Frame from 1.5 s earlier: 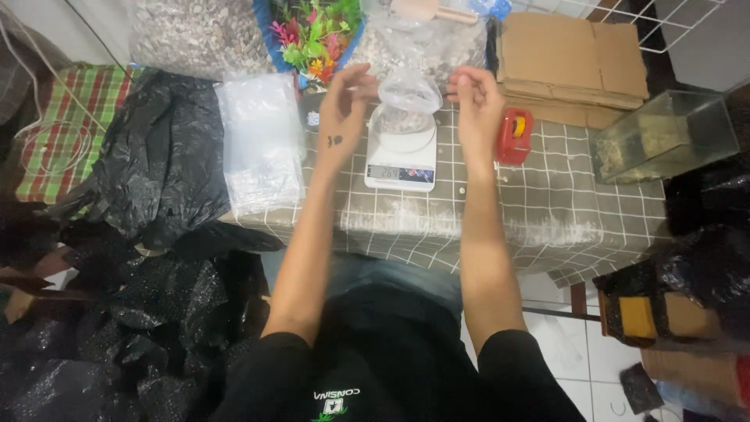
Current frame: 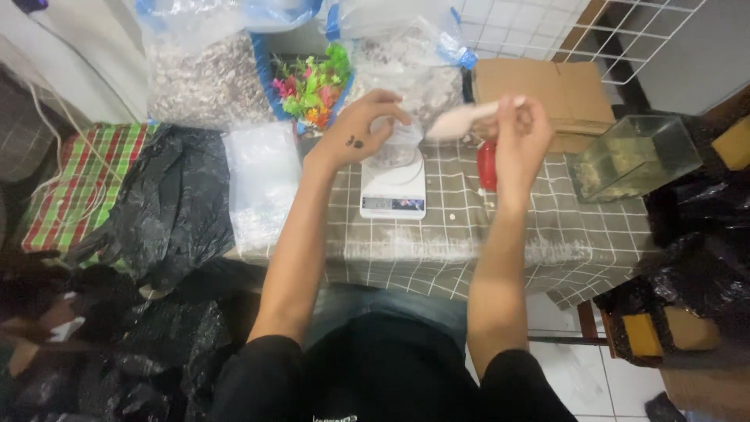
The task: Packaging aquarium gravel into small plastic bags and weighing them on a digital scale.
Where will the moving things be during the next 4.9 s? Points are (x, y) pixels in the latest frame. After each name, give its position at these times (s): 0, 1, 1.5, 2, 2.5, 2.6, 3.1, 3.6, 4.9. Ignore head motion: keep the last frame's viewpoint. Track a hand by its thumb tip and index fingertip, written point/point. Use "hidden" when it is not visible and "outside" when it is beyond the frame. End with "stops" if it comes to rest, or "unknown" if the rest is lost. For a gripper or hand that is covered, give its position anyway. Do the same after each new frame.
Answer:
pale pink plastic scoop: (469, 116) (449, 122) (436, 117) (441, 123) (428, 129) (432, 134) (426, 132) (445, 146) (468, 132)
small clear plastic bag of gravel: (395, 141) (394, 147) (396, 150) (395, 145) (394, 149) (394, 149) (395, 152) (410, 160) (404, 143)
left hand: (390, 125)/(404, 126) (398, 115)/(393, 94) (387, 154)/(397, 129) (379, 155)/(391, 140) (380, 161)/(382, 129) (370, 141)/(372, 118) (411, 115)/(418, 94) (392, 156)/(394, 145) (402, 115)/(397, 129)
right hand: (507, 99)/(508, 99) (491, 124)/(490, 115) (467, 114)/(465, 108) (470, 111)/(474, 110) (462, 111)/(461, 110) (472, 114)/(469, 113) (431, 123)/(432, 120) (456, 136)/(455, 133) (489, 129)/(488, 130)

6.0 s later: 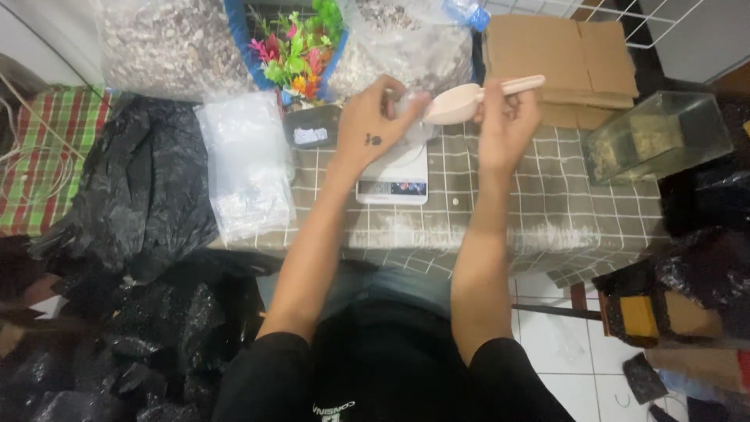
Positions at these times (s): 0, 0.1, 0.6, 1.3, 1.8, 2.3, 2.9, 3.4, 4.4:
pale pink plastic scoop: (475, 100) (459, 104) (452, 112) (445, 117) (437, 116) (443, 116) (489, 67) (467, 53) (437, 122)
left hand: (424, 100)/(405, 101) (424, 107)/(405, 110) (382, 92)/(395, 91) (385, 127)/(385, 124) (384, 126)/(384, 120) (405, 157)/(425, 124) (373, 96)/(383, 94) (369, 73)/(376, 67) (402, 118)/(413, 108)
right hand: (493, 80)/(494, 86) (474, 88)/(474, 89) (463, 98)/(461, 101) (461, 108)/(454, 116) (458, 106)/(445, 111) (462, 109)/(452, 109) (523, 66)/(510, 83) (470, 56)/(475, 53) (449, 105)/(441, 117)

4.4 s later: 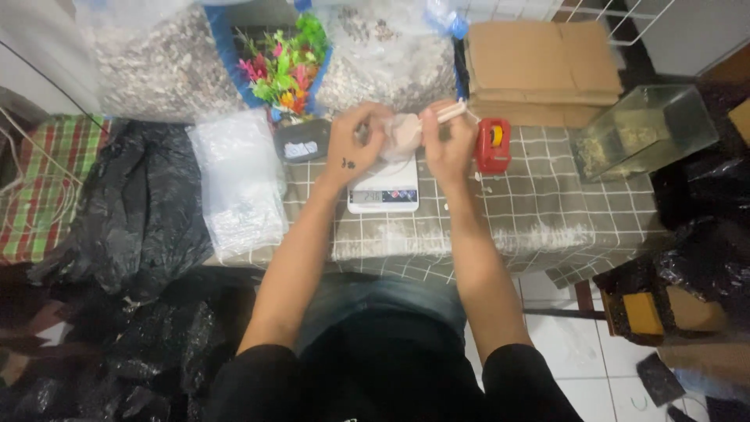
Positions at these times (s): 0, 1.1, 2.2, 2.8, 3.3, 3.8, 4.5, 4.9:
pale pink plastic scoop: (420, 124) (419, 114) (468, 111) (405, 24) (422, 105) (413, 105) (434, 113) (419, 111)
small clear plastic bag of gravel: (396, 138) (396, 136) (405, 133) (387, 133) (388, 138) (383, 129) (396, 133) (392, 132)
left hand: (385, 123)/(395, 112) (369, 121)/(385, 111) (412, 131)/(417, 101) (376, 103)/(370, 116) (376, 98)/(381, 90) (382, 107)/(385, 85) (396, 155)/(388, 111) (398, 170)/(392, 104)
right hand: (429, 107)/(423, 119) (440, 100)/(427, 109) (493, 90)/(484, 100) (407, 34)/(405, 21) (438, 92)/(427, 102) (429, 93)/(425, 88) (448, 100)/(449, 100) (426, 94)/(426, 96)

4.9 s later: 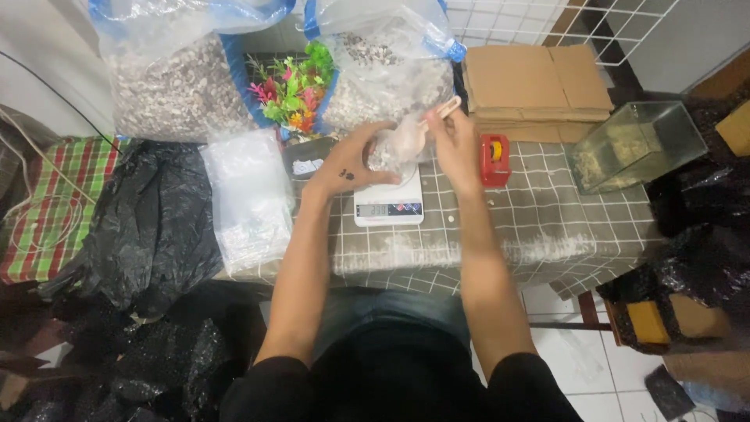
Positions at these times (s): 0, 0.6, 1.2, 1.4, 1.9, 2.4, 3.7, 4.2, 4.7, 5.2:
pale pink plastic scoop: (421, 129) (435, 132) (482, 124) (484, 105) (451, 68) (498, 135) (426, 142) (429, 140) (435, 132) (472, 128)
left hand: (403, 185)/(396, 123) (398, 155)/(383, 133) (365, 119)/(361, 124) (356, 117)/(354, 125) (367, 125)/(362, 131) (363, 120)/(366, 127) (373, 131)/(385, 129) (381, 131)/(391, 131) (399, 138)/(405, 122) (378, 141)/(384, 138)
right hand: (427, 113)/(427, 116) (457, 116)/(453, 125) (518, 119)/(508, 133) (518, 103)/(512, 116) (455, 79)/(461, 65) (542, 135)/(527, 129) (445, 122)/(433, 135) (452, 119)/(437, 132) (468, 112)/(447, 122) (514, 119)/(493, 122)

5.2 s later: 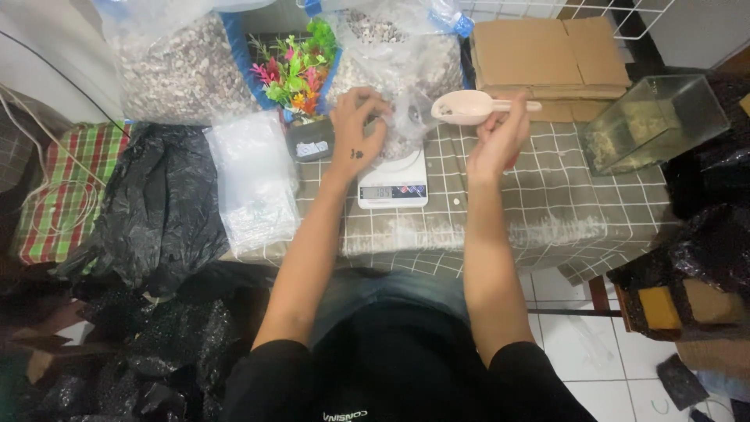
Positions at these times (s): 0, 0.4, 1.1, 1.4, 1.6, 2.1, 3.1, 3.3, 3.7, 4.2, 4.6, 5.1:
pale pink plastic scoop: (480, 107) (433, 31) (531, 109) (479, 114) (461, 119) (438, 120) (457, 115) (452, 112) (460, 80) (447, 37) (500, 98) (464, 111)
left hand: (382, 121)/(389, 117) (354, 104)/(359, 83) (384, 100)/(387, 96) (394, 109)/(396, 108) (404, 124)/(401, 122) (382, 125)/(393, 119) (388, 120)/(397, 122) (372, 113)/(379, 118) (354, 108)/(368, 111) (329, 94)/(346, 88) (351, 91)/(368, 96) (413, 135)/(407, 125)
right hand: (525, 95)/(502, 99) (451, 27)/(447, 17) (588, 86)/(564, 96) (514, 91)/(490, 106) (485, 96)/(468, 110) (464, 99)/(446, 112) (497, 100)/(471, 106) (495, 99)/(469, 104) (499, 79)/(479, 79) (454, 51)/(458, 35) (554, 102)/(534, 89) (511, 87)/(489, 95)

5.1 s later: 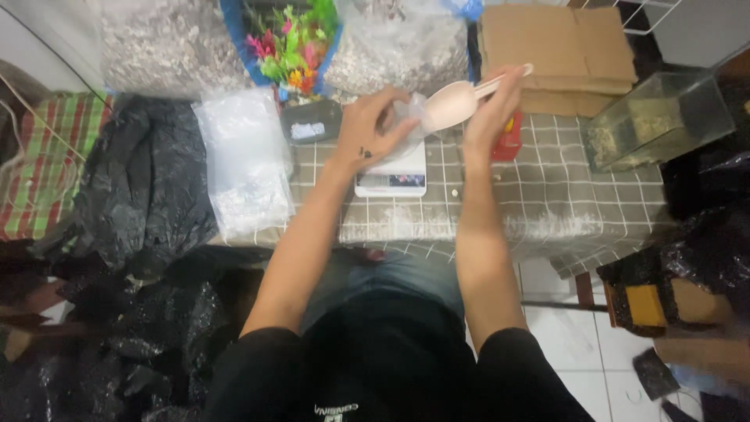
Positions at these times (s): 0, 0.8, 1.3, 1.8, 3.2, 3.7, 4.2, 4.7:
pale pink plastic scoop: (469, 97) (443, 101) (436, 95) (444, 92) (494, 47) (473, 101) (443, 108) (435, 108)
small clear plastic bag of gravel: (405, 122) (404, 122) (403, 120) (405, 117) (409, 118) (422, 116) (412, 121) (407, 121)
left hand: (416, 120)/(410, 108) (379, 98)/(400, 82) (382, 102)/(392, 75) (380, 102)/(393, 88) (361, 82)/(368, 69) (401, 106)/(406, 95) (404, 106)/(413, 100) (387, 104)/(394, 98)
right hand: (520, 74)/(496, 81) (472, 79)/(455, 90) (461, 70)/(443, 85) (483, 69)/(458, 80) (518, 56)/(511, 48) (514, 81)/(494, 92) (474, 92)/(459, 102) (468, 88)/(451, 99)

